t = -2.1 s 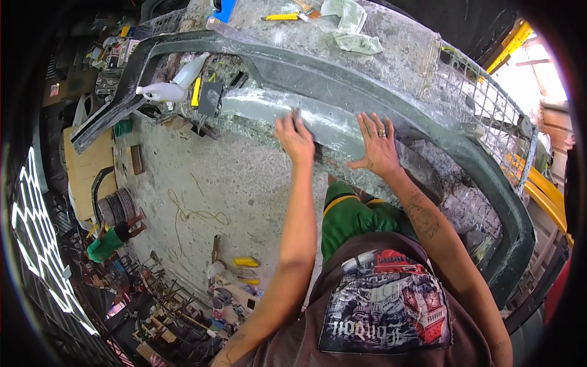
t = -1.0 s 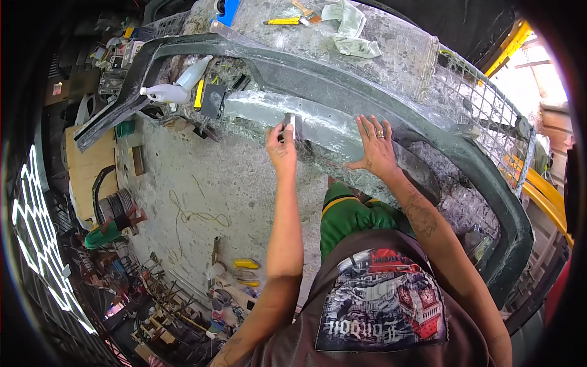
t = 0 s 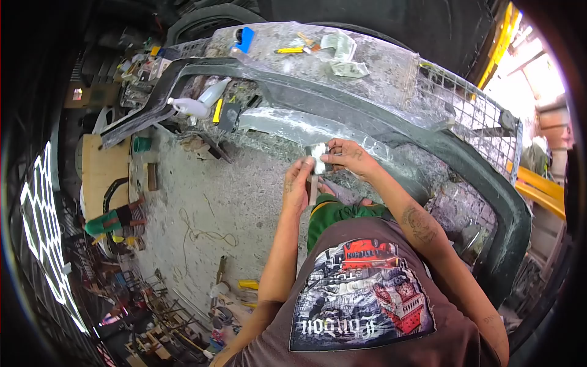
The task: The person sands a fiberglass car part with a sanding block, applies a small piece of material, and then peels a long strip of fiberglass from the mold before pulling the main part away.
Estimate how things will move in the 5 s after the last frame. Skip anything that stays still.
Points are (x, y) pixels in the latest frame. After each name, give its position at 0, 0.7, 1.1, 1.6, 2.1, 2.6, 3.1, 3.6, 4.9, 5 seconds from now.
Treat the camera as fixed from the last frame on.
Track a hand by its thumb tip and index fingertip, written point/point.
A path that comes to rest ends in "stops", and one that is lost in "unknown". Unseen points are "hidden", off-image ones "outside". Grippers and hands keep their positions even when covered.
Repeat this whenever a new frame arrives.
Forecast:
sanding block wrapped in sandpaper: (316, 161) (260, 186) (240, 198) (234, 211) (229, 215) (230, 217) (225, 228) (243, 259) (171, 282) (168, 279)
left hand: (311, 162)/(314, 156) (255, 188)/(256, 172) (233, 194)/(240, 181) (226, 206)/(236, 198) (225, 207)/(236, 203) (222, 207)/(233, 204) (216, 219)/(228, 219) (235, 252)/(247, 252) (170, 284)/(171, 281) (168, 280)/(167, 277)
right hand: (323, 155)/(325, 150) (266, 191)/(270, 176) (245, 203)/(250, 191) (235, 203)/(239, 196) (225, 214)/(227, 202) (229, 213)/(230, 202) (224, 225)/(224, 214) (247, 259)/(242, 249) (168, 277)/(172, 277) (165, 276)/(169, 275)

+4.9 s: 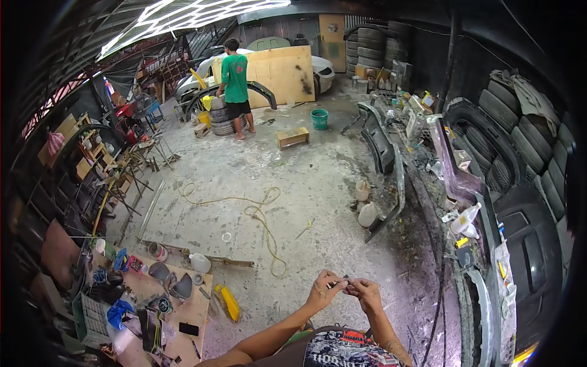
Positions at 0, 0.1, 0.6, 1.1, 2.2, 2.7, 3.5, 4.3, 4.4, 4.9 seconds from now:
sanding block wrapped in sandpaper: (341, 283) (335, 272) (338, 213) (345, 186) (326, 150) (327, 152) (323, 143) stops
left hand: (346, 286)/(343, 282) (341, 275)/(337, 268) (343, 217)/(336, 207) (341, 187)/(339, 194) (325, 149)/(323, 141) (323, 148)/(326, 151) (318, 143)/(321, 148) (318, 142)/(321, 148) (318, 141)/(321, 147) (320, 140)/(323, 143)
right hand: (353, 279)/(349, 282) (347, 270)/(344, 272) (346, 206)/(343, 210) (354, 182)/(350, 184) (332, 154)/(334, 155) (333, 150)/(335, 149) (328, 139)/(329, 137) (326, 137)/(326, 134) (326, 137)/(326, 134) (330, 139)/(330, 142)

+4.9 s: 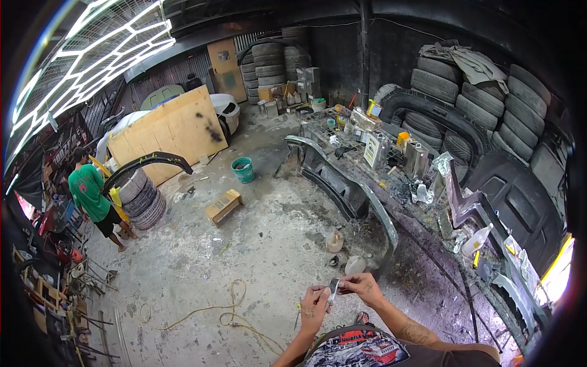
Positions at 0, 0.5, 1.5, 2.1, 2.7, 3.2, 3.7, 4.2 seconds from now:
sanding block wrapped in sandpaper: (334, 289) (344, 296) (476, 361) hidden (530, 302) (524, 293) (518, 295) hidden
left hand: (327, 292)/(330, 291) (338, 299)/(334, 291) (477, 363)/(479, 357) unknown
right hand: (341, 284)/(339, 282) (351, 297)/(352, 293) (480, 362)/(479, 356) unknown

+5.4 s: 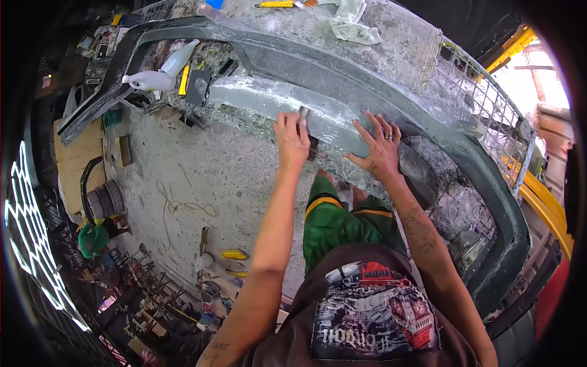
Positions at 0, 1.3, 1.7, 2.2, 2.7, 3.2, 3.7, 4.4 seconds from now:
sanding block wrapped in sandpaper: (303, 116) (281, 96) (261, 96) (293, 106) (291, 97) (298, 95) (308, 109) (299, 92)
left hand: (300, 117)/(298, 112) (291, 103)/(288, 100) (262, 97)/(254, 90) (296, 111)/(292, 102) (295, 102)/(291, 92) (302, 103)/(298, 93) (307, 114)/(303, 104) (304, 102)/(300, 94)

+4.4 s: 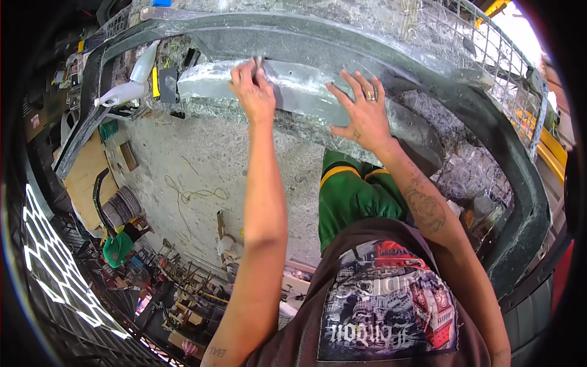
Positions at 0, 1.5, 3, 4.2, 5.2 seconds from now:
sanding block wrapped in sandpaper: (258, 66) (266, 85) (290, 90) (304, 88) (282, 66)
left hand: (265, 76)/(259, 69) (272, 88)/(264, 81) (292, 97)/(287, 87) (307, 93)/(300, 85) (293, 79)/(288, 73)
right hand: (334, 128)/(328, 84) (336, 128)/(329, 83) (333, 127)/(328, 85) (334, 128)/(340, 75) unknown

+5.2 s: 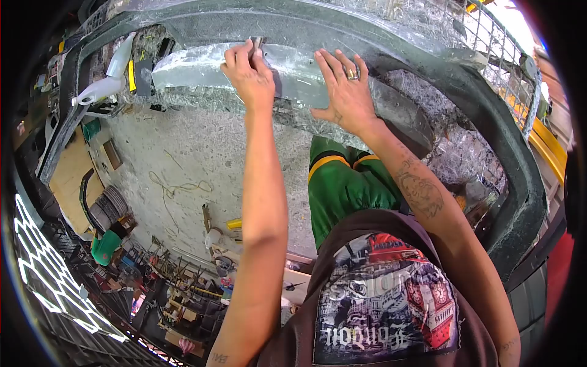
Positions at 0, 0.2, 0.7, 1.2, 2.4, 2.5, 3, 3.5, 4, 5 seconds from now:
sanding block wrapped in sandpaper: (256, 47) (277, 65) (270, 63) (258, 50) (270, 50) (275, 54) (272, 78) (272, 48) (280, 59) (242, 57)
left hand: (267, 59)/(262, 53) (279, 70)/(274, 64) (279, 67)/(271, 61) (265, 55)/(260, 51) (275, 52)/(269, 46) (280, 62)/(272, 53) (274, 81)/(264, 74) (277, 54)/(271, 45) (282, 61)/(274, 54) (253, 64)/(249, 58)

